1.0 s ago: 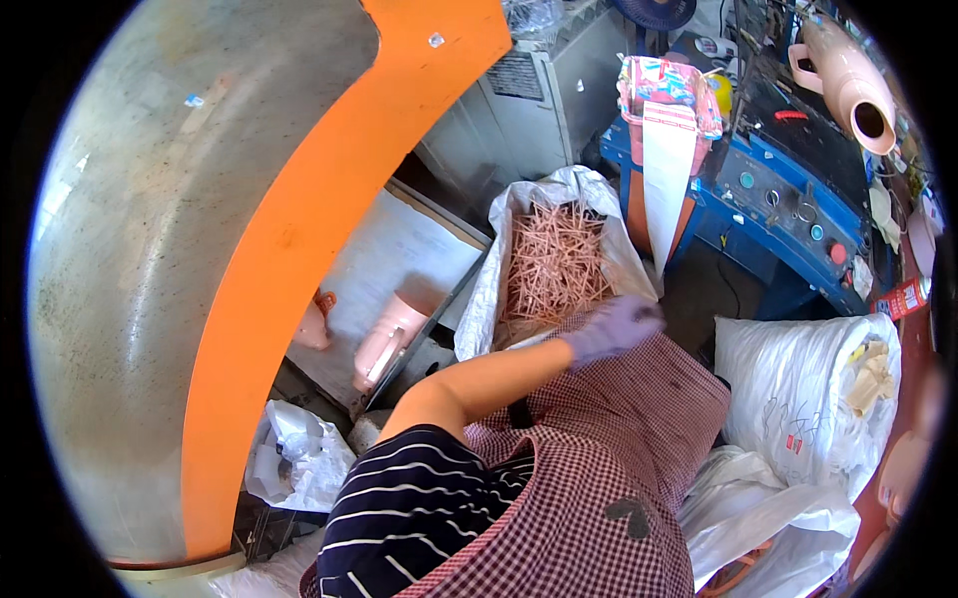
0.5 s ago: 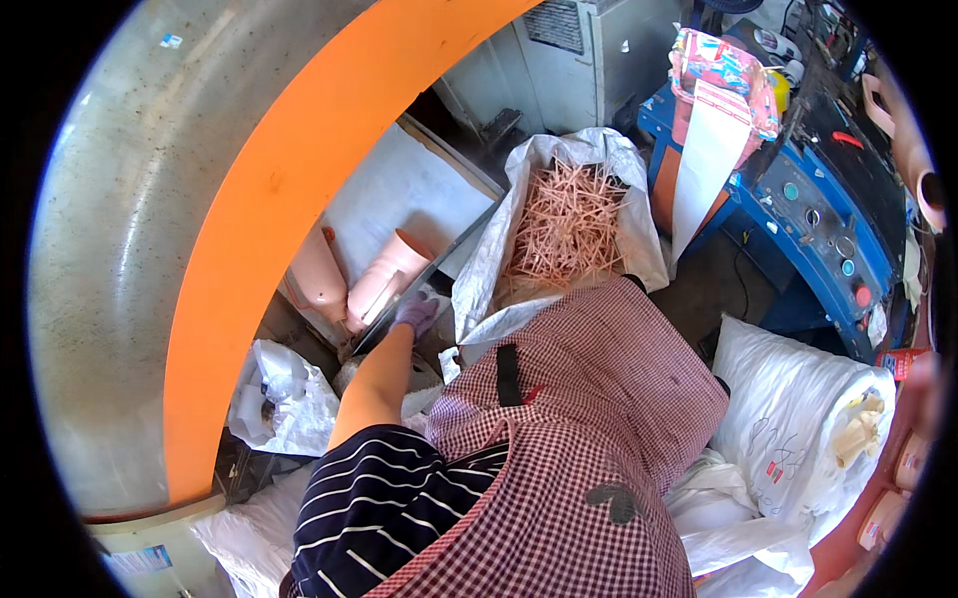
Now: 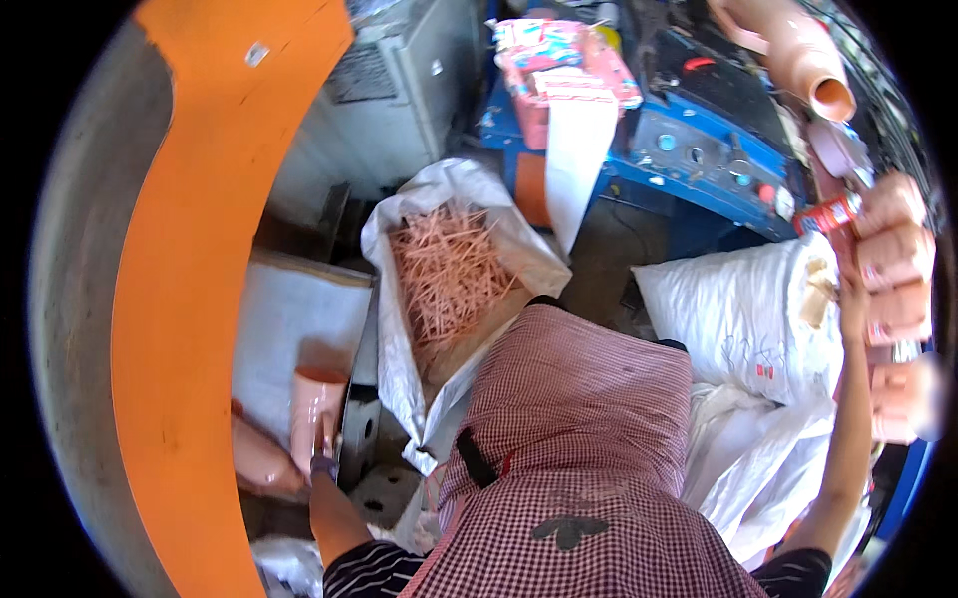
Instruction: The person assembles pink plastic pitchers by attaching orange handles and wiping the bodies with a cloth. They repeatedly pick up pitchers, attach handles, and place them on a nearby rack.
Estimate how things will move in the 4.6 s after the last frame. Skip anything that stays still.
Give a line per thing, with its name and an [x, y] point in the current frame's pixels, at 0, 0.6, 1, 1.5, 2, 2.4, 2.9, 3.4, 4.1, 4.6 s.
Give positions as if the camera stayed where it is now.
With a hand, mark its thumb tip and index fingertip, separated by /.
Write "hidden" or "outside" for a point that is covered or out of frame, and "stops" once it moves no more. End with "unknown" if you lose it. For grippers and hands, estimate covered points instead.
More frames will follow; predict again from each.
pink plastic pitcher body with handle: [316, 420] [298, 354] [538, 317] [546, 302] [578, 325] [597, 339] [612, 343] [619, 369] [705, 436] [633, 413]
small red and white sticker: hidden hidden hidden hidden [625, 290] [614, 297] [626, 324] hidden hidden hidden
left hand: [328, 462]/[322, 447] [287, 389]/[273, 371] [478, 368]/[478, 334] [521, 381]/[518, 341] [534, 390]/[536, 348] [546, 397]/[549, 356] [533, 406]/[542, 364] [408, 267]/[447, 239] [617, 400]/[672, 287] [558, 299]/[589, 250]
right hand: [843, 282]/[841, 276] [606, 117]/[602, 107] [597, 134]/[598, 116] [584, 111]/[588, 108] [638, 281]/[639, 284] [627, 290]/[628, 292] [628, 308]/[618, 297] [635, 453]/[642, 428] [626, 422]/[635, 395] [630, 417]/[629, 375]

